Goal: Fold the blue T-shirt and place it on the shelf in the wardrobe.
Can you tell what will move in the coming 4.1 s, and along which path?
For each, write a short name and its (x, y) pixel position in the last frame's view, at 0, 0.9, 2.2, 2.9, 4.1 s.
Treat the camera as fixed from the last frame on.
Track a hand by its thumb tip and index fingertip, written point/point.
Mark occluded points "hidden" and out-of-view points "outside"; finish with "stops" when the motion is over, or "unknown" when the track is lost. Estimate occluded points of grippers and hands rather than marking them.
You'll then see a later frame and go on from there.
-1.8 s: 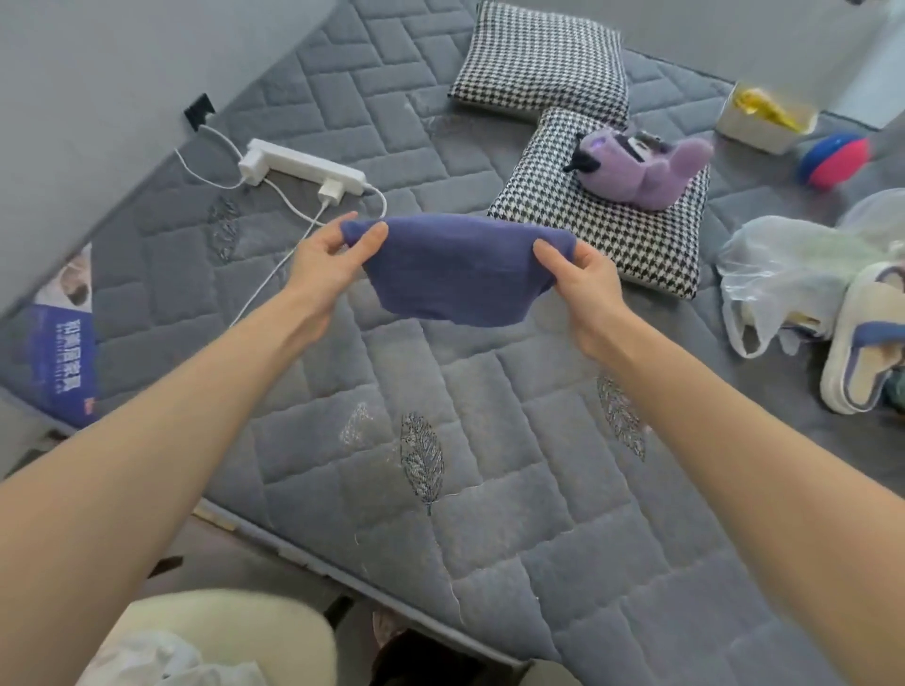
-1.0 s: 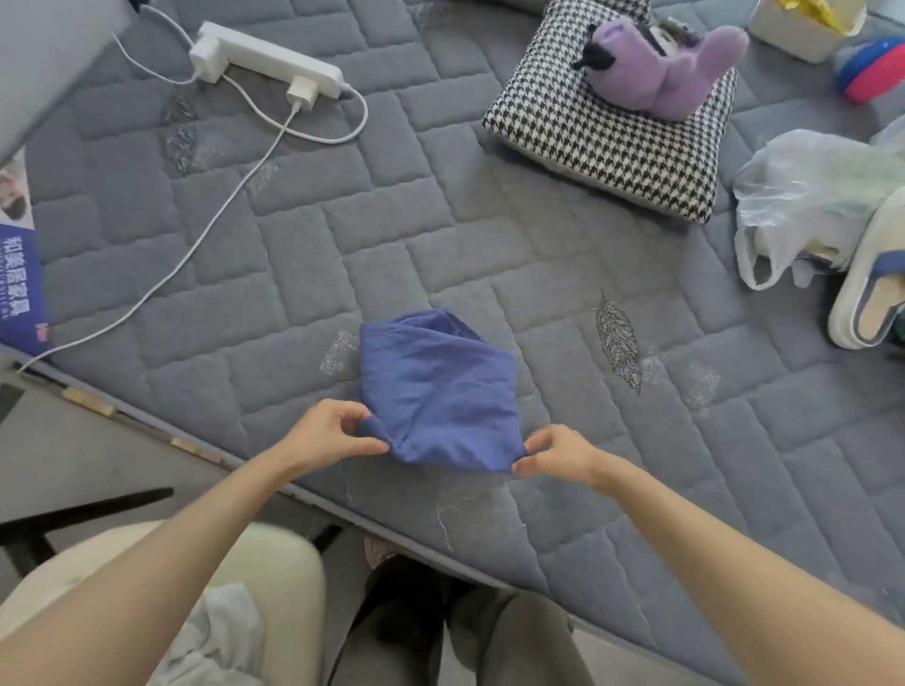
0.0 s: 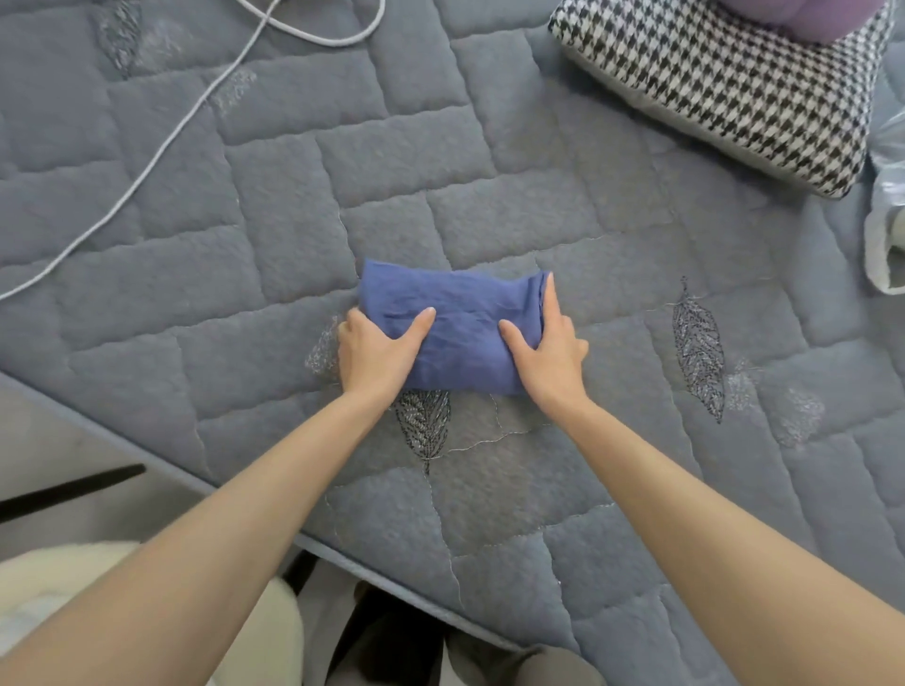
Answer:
blue T-shirt: (455, 330) (61, 222) hidden hidden hidden
right hand: (503, 317)/(550, 272) outside unknown

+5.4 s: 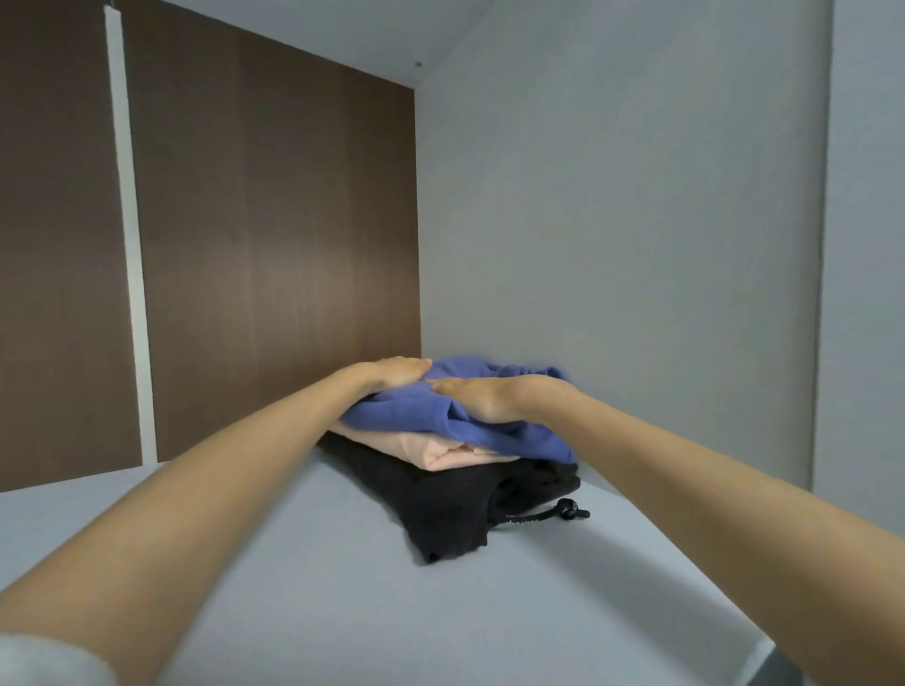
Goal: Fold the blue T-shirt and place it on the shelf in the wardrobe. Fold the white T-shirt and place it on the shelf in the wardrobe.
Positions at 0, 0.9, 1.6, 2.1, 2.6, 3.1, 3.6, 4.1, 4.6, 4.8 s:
blue T-shirt: (467, 372) (487, 383) stops
left hand: (428, 360)/(420, 369) (540, 260)/(545, 246) unknown
right hand: (444, 382)/(442, 387) (746, 313)/(690, 300) unknown

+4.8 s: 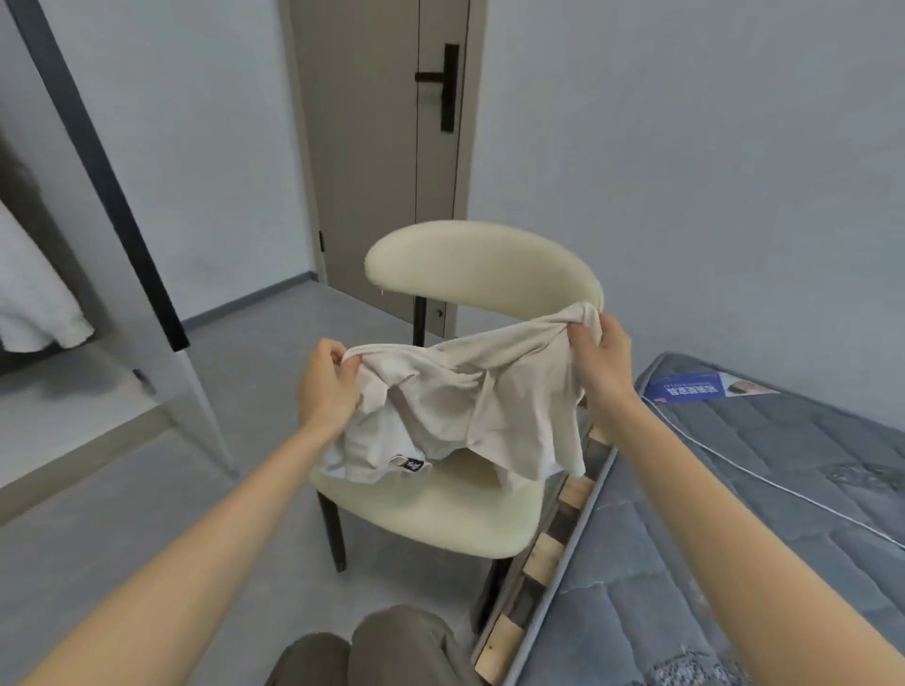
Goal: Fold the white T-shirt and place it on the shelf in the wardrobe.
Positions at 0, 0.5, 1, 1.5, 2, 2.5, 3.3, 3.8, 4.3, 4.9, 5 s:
white printed T-shirt: (460, 399) (471, 426) (459, 421) (400, 445) (400, 437) (416, 448) (346, 425) (344, 387) (354, 462) (245, 412) (232, 363)
left hand: (350, 353)/(346, 356) (420, 389)/(431, 302) (358, 184)/(387, 166) (334, 200)/(353, 201) (219, 228)/(236, 236) (367, 288)/(355, 289) (285, 135)/(323, 165) outside/(30, 115) (149, 273)/(110, 290) (24, 209)/(26, 226) (9, 144)/(14, 164)
right hand: (576, 324)/(567, 326) (569, 190)/(572, 175) (531, 210)/(523, 196) (427, 379)/(426, 353) (511, 302)/(492, 307) (393, 216)/(350, 208) (407, 418)/(408, 411) (526, 219)/(496, 188) (440, 326)/(454, 264) (363, 276)/(348, 274) (341, 224)/(320, 217)

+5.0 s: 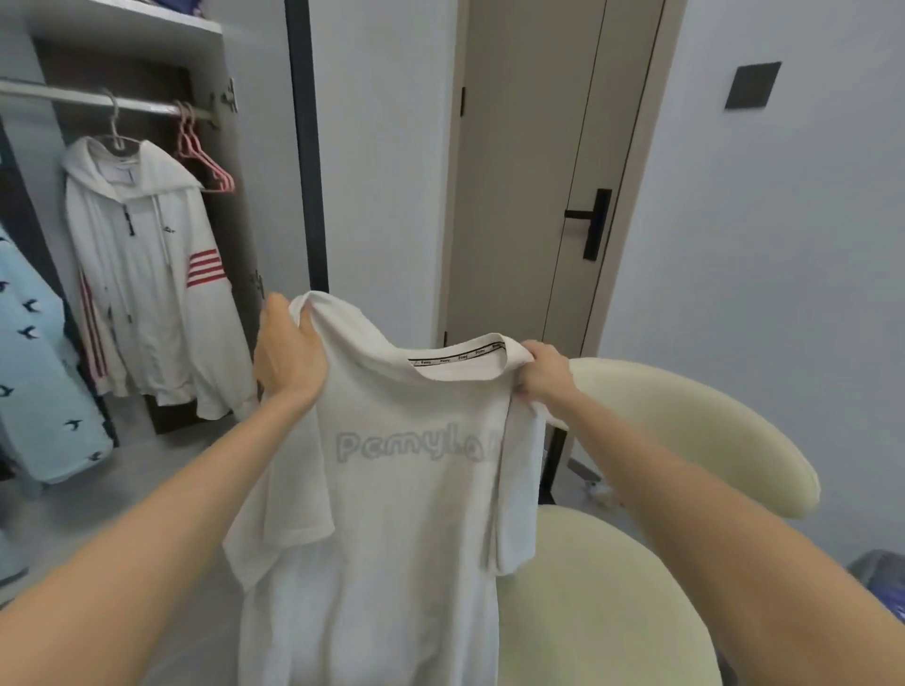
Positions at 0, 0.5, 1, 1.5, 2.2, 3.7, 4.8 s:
white printed T-shirt: (396, 495) (536, 360) outside outside outside outside outside
left hand: (295, 302)/(291, 315) (520, 202)/(497, 251) outside outside unknown
right hand: (529, 375)/(508, 365) (740, 300)/(713, 274) outside outside unknown

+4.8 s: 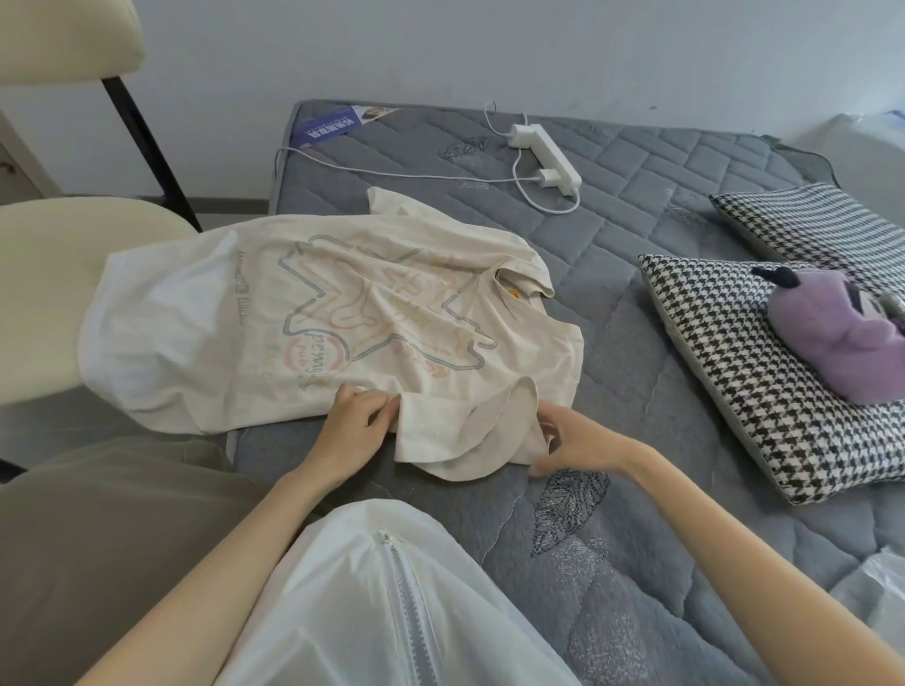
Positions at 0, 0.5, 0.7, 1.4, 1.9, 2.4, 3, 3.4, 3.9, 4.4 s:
left hand: (396, 400)/(395, 430) (400, 388)/(394, 409) (393, 407)/(392, 415) (390, 351)/(390, 368) (376, 369)/(373, 389) (381, 389)/(375, 415) (420, 388)/(423, 358) (407, 347)/(402, 366) (415, 335)/(408, 319) (417, 309)/(405, 281)
right hand: (525, 471)/(507, 421) (520, 376)/(519, 409) (517, 370)/(518, 396) (521, 353)/(523, 371) (532, 388)/(538, 412) (547, 403)/(556, 418) (496, 398)/(493, 363) (535, 351)/(536, 359) (543, 333)/(550, 327) (535, 257)/(536, 264)

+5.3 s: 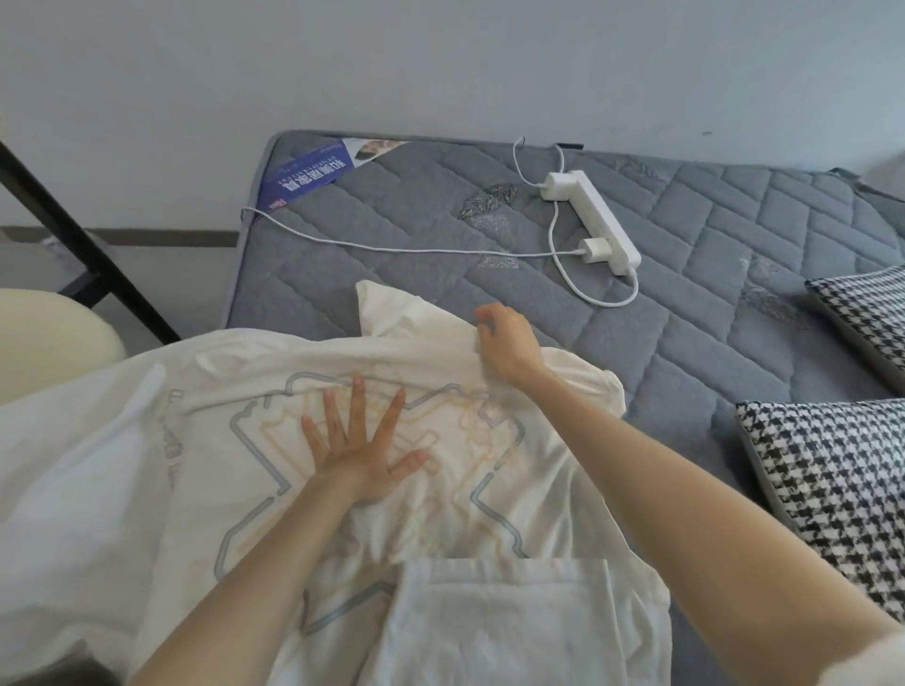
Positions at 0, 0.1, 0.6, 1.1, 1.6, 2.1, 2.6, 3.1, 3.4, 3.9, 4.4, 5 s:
white printed T-shirt: (332, 502) (329, 504) (330, 493) (330, 493) (328, 494) (334, 496) (326, 499) (319, 494) (310, 507) (297, 543) (297, 550) (309, 526)
left hand: (428, 449)/(397, 389) (428, 450)/(400, 390) (428, 450)/(399, 390) (429, 453)/(401, 391) (430, 452)/(399, 389) (375, 294)/(366, 286) (441, 367)/(493, 326) (449, 337)/(454, 341) (395, 359)/(405, 357) (394, 436)/(385, 414) (376, 441)/(370, 439) (370, 399)/(352, 394)
right hand: (481, 327)/(479, 314) (459, 335)/(471, 322) (499, 254)/(502, 255) (461, 329)/(485, 304) (473, 274)/(481, 284) (468, 391)/(477, 385) (496, 450)/(501, 456) (463, 438)/(472, 448) (538, 407)/(539, 412) (501, 467)/(521, 445) (555, 484)/(529, 487) (532, 416)/(528, 436)

